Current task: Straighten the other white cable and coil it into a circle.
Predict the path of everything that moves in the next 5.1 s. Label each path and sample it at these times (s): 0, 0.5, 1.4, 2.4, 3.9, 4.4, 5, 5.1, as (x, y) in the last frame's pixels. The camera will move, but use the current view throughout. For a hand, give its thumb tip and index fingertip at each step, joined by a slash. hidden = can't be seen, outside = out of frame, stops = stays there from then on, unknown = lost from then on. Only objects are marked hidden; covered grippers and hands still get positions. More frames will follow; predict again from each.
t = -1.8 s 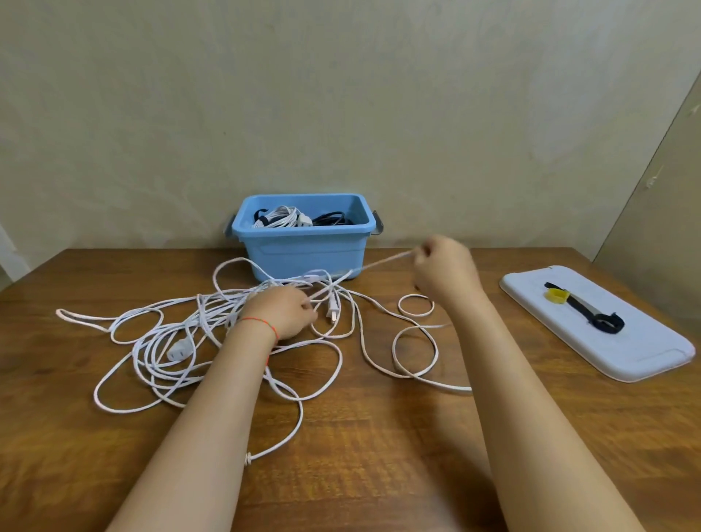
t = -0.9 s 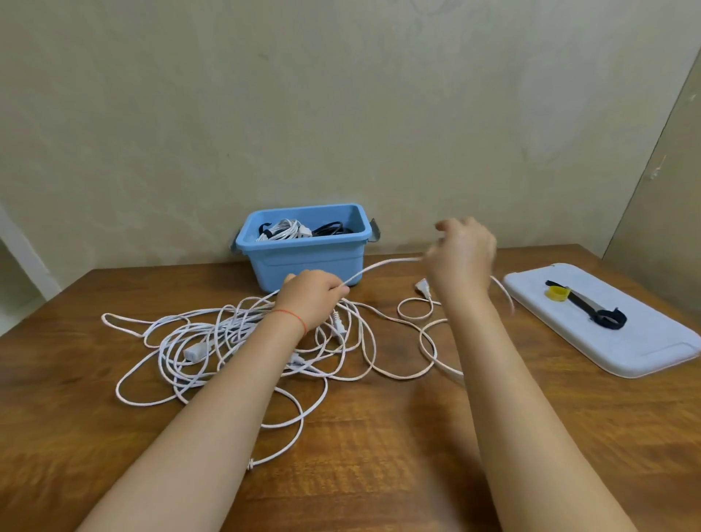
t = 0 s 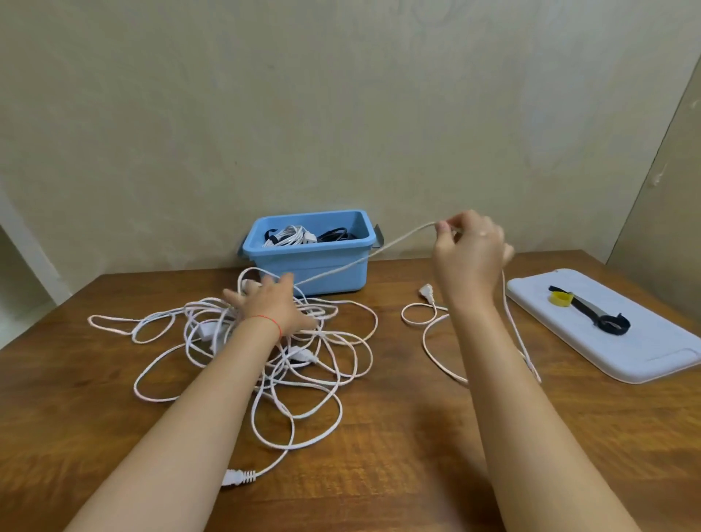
white extension cable: (436, 252) (440, 304) (465, 304) (441, 305) (419, 316) (406, 295) (380, 269) (378, 268)
tangled bunch of white cables: (257, 346) (254, 348) (282, 352) (234, 337) stops
left hand: (317, 315)/(293, 287) (332, 314)/(328, 321) (369, 309)/(357, 318) (369, 267)/(368, 264) (365, 253)/(350, 292) (353, 266)/(355, 293) (287, 252)/(287, 252) (285, 250)/(293, 247)
right hand: (448, 221)/(448, 226) (446, 269)/(444, 264) (360, 281)/(359, 299) (398, 226)/(385, 235) (361, 280)/(365, 281) (388, 267)/(391, 266) (408, 259)/(406, 258) (407, 269)/(406, 271)

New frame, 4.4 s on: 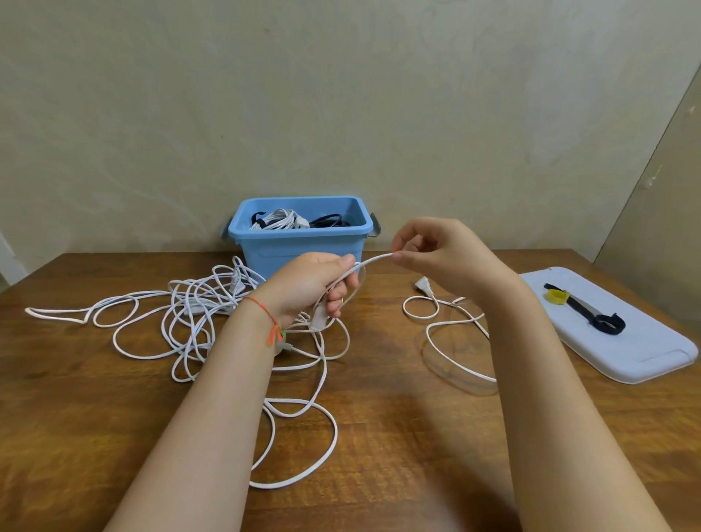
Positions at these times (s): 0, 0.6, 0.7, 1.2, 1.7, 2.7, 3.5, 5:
white extension cable: (411, 287) (381, 258) (379, 258) (336, 274) (349, 288) (365, 272) (361, 266) (355, 284)
left hand: (354, 255)/(356, 284) (280, 237)/(281, 236) (279, 234)/(288, 230) (338, 223)/(345, 245) (365, 258)/(367, 280) (345, 232)/(350, 246) (332, 229)/(340, 246) (368, 255)/(378, 269)
right hand: (392, 257)/(395, 256) (413, 249)/(411, 249) (411, 260)/(410, 262) (365, 296)/(350, 297) (357, 284)/(379, 283) (372, 230)/(376, 262) (375, 268)/(388, 273) (359, 306)/(362, 310)

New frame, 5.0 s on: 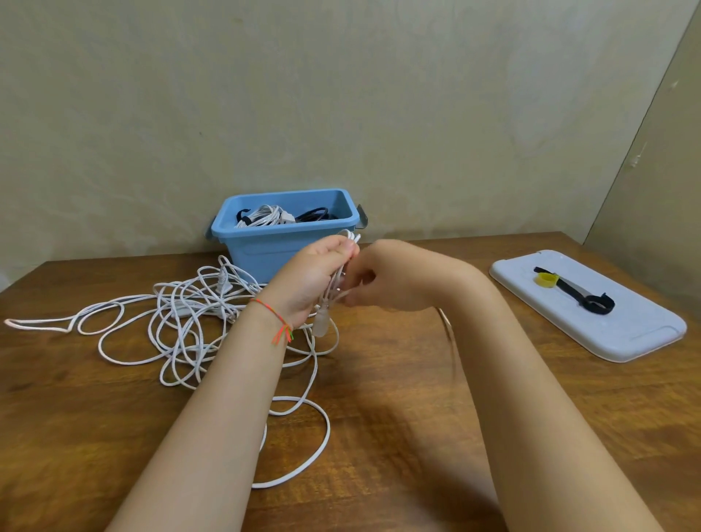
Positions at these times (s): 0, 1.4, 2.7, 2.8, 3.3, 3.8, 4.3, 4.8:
white extension cable: (340, 276) (307, 258) (365, 294) (364, 294) (361, 280) (359, 277) (327, 262) (326, 268)
left hand: (352, 246)/(363, 261) (249, 240)/(266, 247) (352, 244)/(328, 274) (357, 246)/(333, 274) (341, 229)/(325, 264) (337, 227)/(318, 262) (288, 232)/(286, 250) (310, 226)/(307, 246)
right hand: (345, 299)/(348, 303) (400, 256)/(403, 259) (373, 227)/(372, 248) (380, 218)/(378, 239) (353, 215)/(362, 240) (360, 253)/(367, 260) (389, 241)/(395, 248) (385, 285)/(384, 287)

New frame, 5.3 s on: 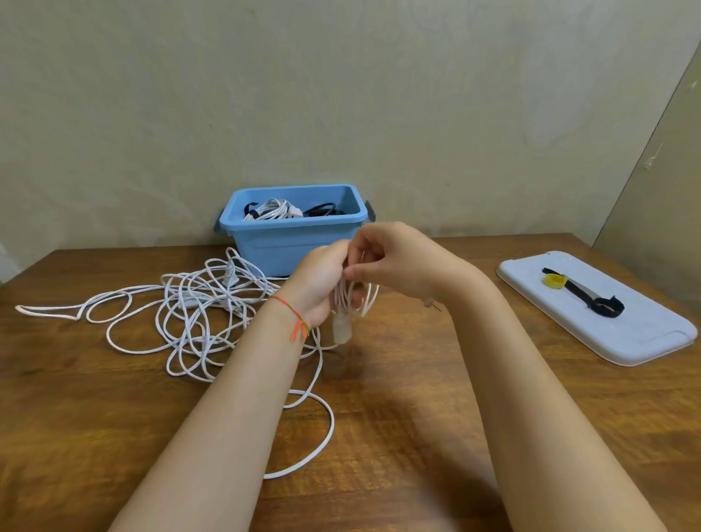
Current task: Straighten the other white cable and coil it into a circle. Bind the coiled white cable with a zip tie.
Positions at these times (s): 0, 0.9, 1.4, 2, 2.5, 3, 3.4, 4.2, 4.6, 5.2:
white extension cable: (350, 291) (385, 282) (495, 303) (476, 313) (409, 333) (407, 349) (404, 344) (402, 334) (413, 337) (409, 333)
yellow cable tie: (554, 281) (554, 281) (567, 280) hidden hidden (418, 332) (408, 316) (425, 309) (419, 309) (420, 313)
left hand: (356, 249)/(364, 265) (369, 235)/(374, 264) (464, 274)/(473, 289) (446, 283)/(454, 297) (409, 299)/(412, 305) (408, 307)/(410, 317) (397, 305)/(405, 316) (389, 297)/(408, 315) (399, 287)/(411, 319) (404, 291)/(414, 311)
right hand: (349, 272)/(353, 265) (386, 228)/(405, 264) (568, 282)/(559, 272) (522, 270)/(516, 269) (415, 301)/(412, 288) (417, 322)/(412, 304) (404, 325)/(411, 323) (423, 300)/(404, 299) (417, 304)/(408, 285) (418, 308)/(439, 297)

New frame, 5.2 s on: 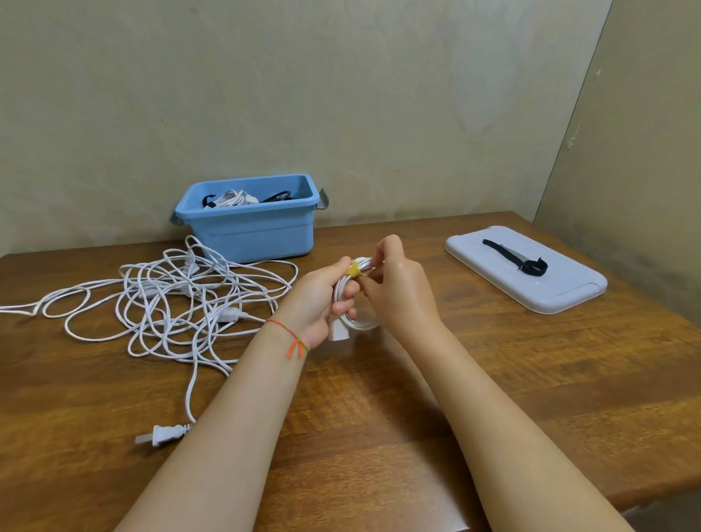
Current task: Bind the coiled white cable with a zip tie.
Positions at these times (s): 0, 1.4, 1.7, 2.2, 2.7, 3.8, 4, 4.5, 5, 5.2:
white extension cable: (355, 296) (377, 336) (367, 322) (360, 318) (356, 315) (368, 316) stops
yellow cable tie: (354, 269) (376, 272) (358, 276) (346, 273) (343, 270) (360, 275) (365, 290) (362, 285) (356, 282) (354, 280)
left hand: (349, 259)/(358, 275) (381, 290)/(382, 298) (362, 284)/(367, 289) (354, 278)/(357, 285) (348, 279)/(354, 283) (363, 277)/(363, 275) (358, 282)/(366, 276) (366, 288)/(365, 276) (363, 284)/(360, 277) (362, 282)/(358, 272)
right hand: (363, 273)/(379, 262) (377, 255)/(369, 258) (363, 265)/(367, 255) (358, 287)/(354, 280) (350, 285)/(346, 273) (363, 281)/(370, 283) (368, 281)/(371, 282) (369, 282)/(367, 283) (364, 280)/(365, 283) (357, 281)/(363, 281)

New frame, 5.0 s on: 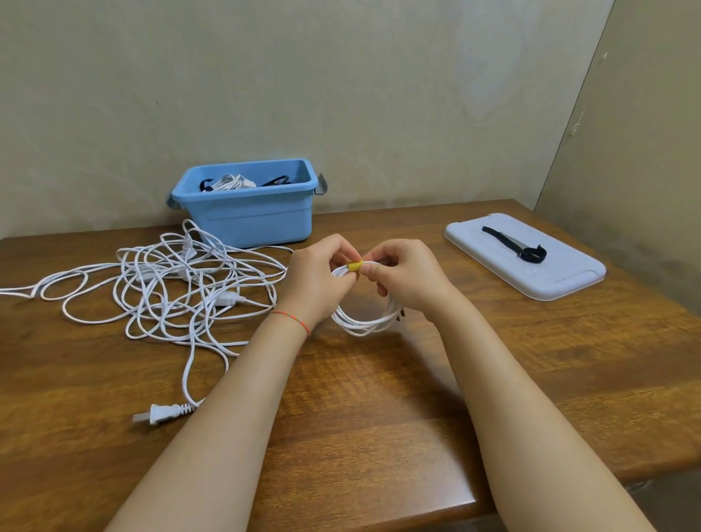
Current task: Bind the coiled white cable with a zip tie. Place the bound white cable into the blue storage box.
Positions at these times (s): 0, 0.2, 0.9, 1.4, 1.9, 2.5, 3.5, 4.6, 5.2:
white extension cable: (366, 302) (365, 299) (361, 302) (358, 304) (370, 297) (363, 303) (367, 297) (271, 149) (265, 161)
yellow cable tie: (354, 267) (352, 264) (344, 263) (344, 263) (366, 271) (355, 274) (357, 263) (256, 135) (266, 169)
left hand: (360, 268)/(358, 261) (360, 266)/(355, 257) (345, 258)/(322, 232) (343, 246)/(344, 239) (348, 236)/(360, 248) (355, 266)/(354, 261) (364, 274)/(362, 265) (253, 167)/(238, 152) (265, 197)/(263, 189)
right hand: (362, 264)/(363, 267) (355, 265)/(361, 265) (354, 273)/(356, 269) (348, 276)/(351, 268) (365, 261)/(368, 262) (360, 266)/(357, 267) (369, 260)/(365, 261) (285, 147)/(282, 159) (280, 164)/(290, 128)

